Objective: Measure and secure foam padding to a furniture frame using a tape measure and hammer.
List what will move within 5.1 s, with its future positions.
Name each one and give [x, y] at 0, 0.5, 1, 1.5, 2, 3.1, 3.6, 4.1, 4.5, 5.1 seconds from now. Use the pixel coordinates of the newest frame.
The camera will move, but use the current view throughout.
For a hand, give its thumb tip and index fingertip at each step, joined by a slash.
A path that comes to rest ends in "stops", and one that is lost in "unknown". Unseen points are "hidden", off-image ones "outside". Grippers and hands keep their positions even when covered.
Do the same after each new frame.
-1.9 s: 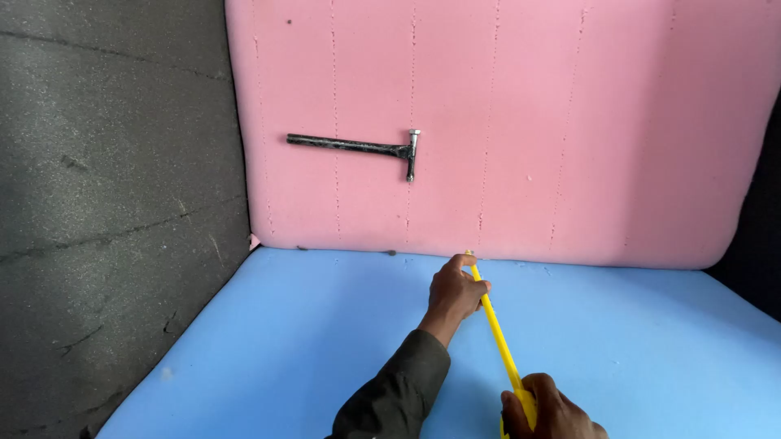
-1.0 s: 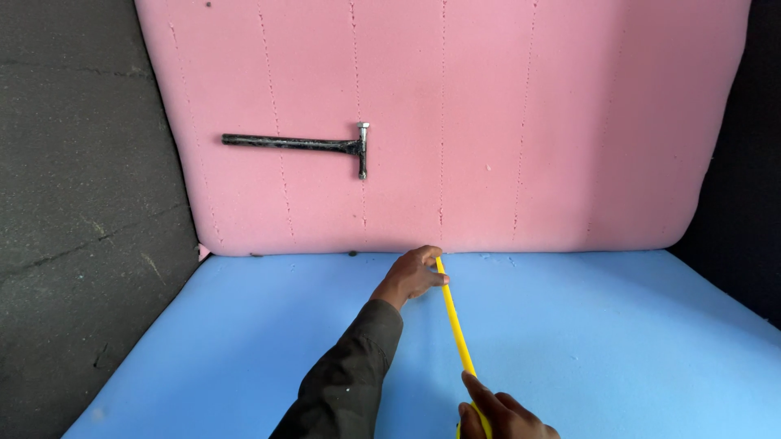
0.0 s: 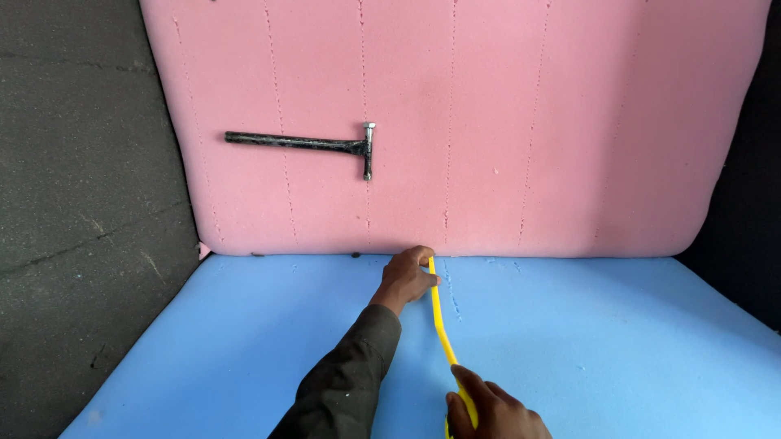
yellow tape measure: [465, 410] [402, 301] [285, 216] [288, 231] [291, 246] stops
black metal hammer: [311, 143] [311, 143] [311, 143] [315, 146] [413, 264] [444, 306] [449, 306] stops
left hand: [438, 281]/[433, 258] [411, 265]/[413, 250] [293, 227]/[294, 211] [302, 175]/[263, 179] [436, 259]/[435, 264] [449, 301]/[433, 269] [450, 299]/[435, 270] [452, 298]/[437, 269] [455, 333]/[433, 268] [453, 345]/[434, 270]
right hand: [453, 396]/[457, 368] [391, 295]/[411, 278] [358, 187]/[361, 160] [359, 162]/[364, 153] [455, 247]/[452, 242] [439, 359]/[452, 354] [452, 357]/[460, 359] [454, 355]/[460, 353] [501, 325]/[489, 327] [496, 287]/[490, 280]

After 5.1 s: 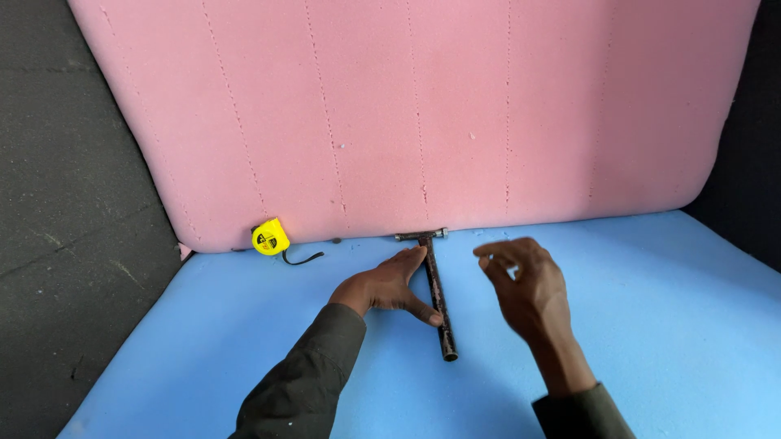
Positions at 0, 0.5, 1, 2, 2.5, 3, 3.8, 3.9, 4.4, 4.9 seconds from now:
black metal hammer: [437, 288] [439, 288] [441, 287] [435, 288] [435, 287] [437, 256] [438, 360] [443, 366] [447, 368] [448, 361]
small metal nail: hidden [445, 255] [449, 283] [461, 358] [466, 324] hidden hidden hidden hidden hidden
left hand: [440, 325]/[421, 248] [444, 325]/[424, 247] [442, 328]/[425, 249] [435, 323]/[421, 245] [434, 323]/[422, 246] [436, 264]/[444, 253] [425, 293]/[435, 314] [438, 304]/[432, 310] [453, 374]/[430, 285] [455, 400]/[434, 284]
right hand: [483, 260]/[477, 254] [452, 248]/[444, 247] [454, 274]/[444, 280] [469, 353]/[463, 352] [476, 313]/[472, 317] [516, 278]/[495, 278] [470, 438]/[464, 398] outside/[465, 408] [474, 436]/[463, 407] [476, 426]/[460, 408]

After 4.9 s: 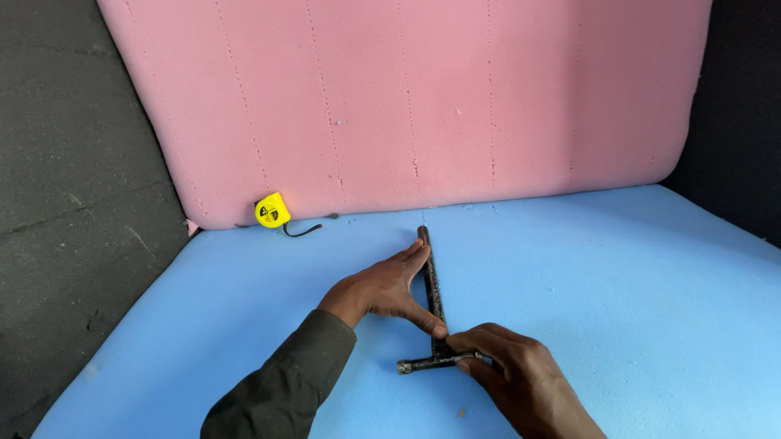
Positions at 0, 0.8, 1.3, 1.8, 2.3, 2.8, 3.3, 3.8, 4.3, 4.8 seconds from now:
black metal hammer: [436, 307] [436, 304] [437, 305] [436, 303] [434, 304] [432, 303] [433, 304] [432, 303] [436, 309] [438, 365]
small metal nail: hidden hidden [443, 234] [437, 268] [441, 274] [455, 341] [444, 312] hidden hidden hidden
left hand: [440, 335]/[424, 245] [444, 339]/[424, 246] [449, 339]/[425, 246] [449, 340]/[424, 246] [443, 335]/[422, 243] [441, 336]/[423, 240] [443, 336]/[423, 242] [442, 334]/[422, 240] [440, 334]/[423, 246] [446, 413]/[426, 285]
right hand: [461, 364]/[446, 348] [484, 253]/[473, 251] [449, 225]/[443, 222] [441, 257]/[438, 259] [453, 265]/[446, 272] [466, 337]/[456, 343] [453, 305]/[445, 310] [516, 309]/[487, 300] [461, 365]/[458, 355] [467, 436]/[464, 421]

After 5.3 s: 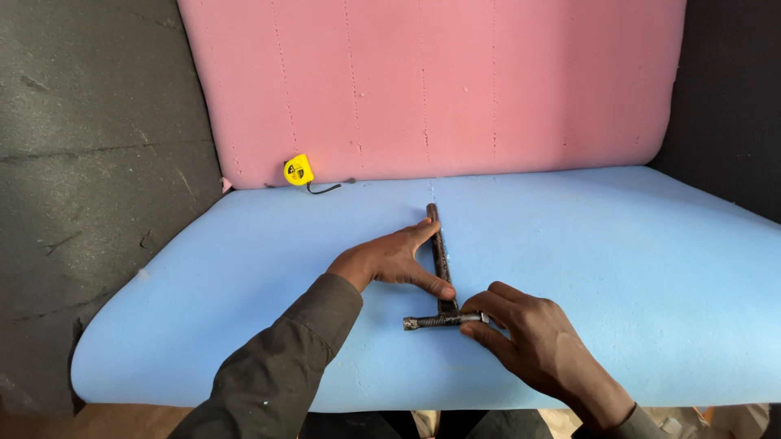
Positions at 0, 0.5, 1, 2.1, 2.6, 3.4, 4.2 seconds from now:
black metal hammer: [443, 272] [444, 273] [446, 271] [449, 271] [445, 270] [438, 271] [442, 296]
small metal nail: hidden hidden hidden [463, 289] [461, 293] [458, 299] [462, 343]
left hand: [449, 295]/[433, 219] [453, 294]/[434, 219] [459, 301]/[439, 222] [459, 306]/[442, 221] [458, 307]/[440, 221] [447, 310]/[431, 221] [450, 358]/[436, 245]
right hand: [466, 326]/[467, 320] [468, 324]/[468, 319] [495, 215]/[484, 235] [465, 275]/[461, 289] [457, 260]/[450, 267] [464, 336]/[456, 314] [466, 378]/[458, 357]

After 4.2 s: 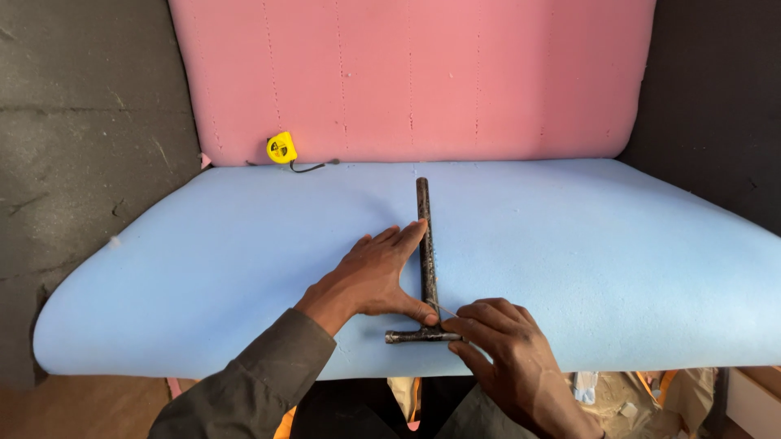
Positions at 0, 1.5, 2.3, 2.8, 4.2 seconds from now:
left hand: [434, 327]/[424, 221] [446, 324]/[424, 224] [445, 327]/[426, 223] [445, 329]/[426, 222] [441, 324]/[439, 257]
right hand: [449, 344]/[442, 325] [446, 290]/[441, 289] [455, 306]/[449, 305] [461, 319]/[453, 309] [458, 350]/[452, 329]

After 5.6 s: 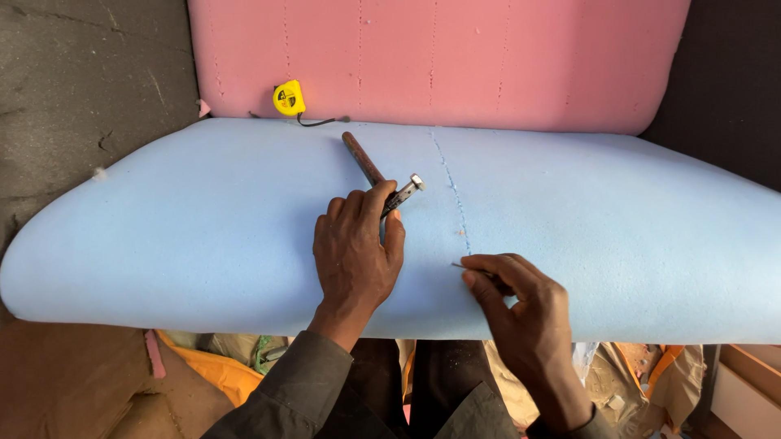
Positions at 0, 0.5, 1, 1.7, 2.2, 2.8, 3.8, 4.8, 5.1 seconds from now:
small metal nail: [460, 265] [480, 234] [464, 180] hidden hidden hidden hidden hidden hidden
right hand: [468, 276]/[462, 265] [494, 238]/[485, 231] [474, 174]/[464, 173] [526, 217]/[516, 204] [519, 217]/[510, 202] [521, 211]/[517, 197] [518, 208]/[517, 199] [522, 209]/[521, 199] [511, 188]/[505, 186]

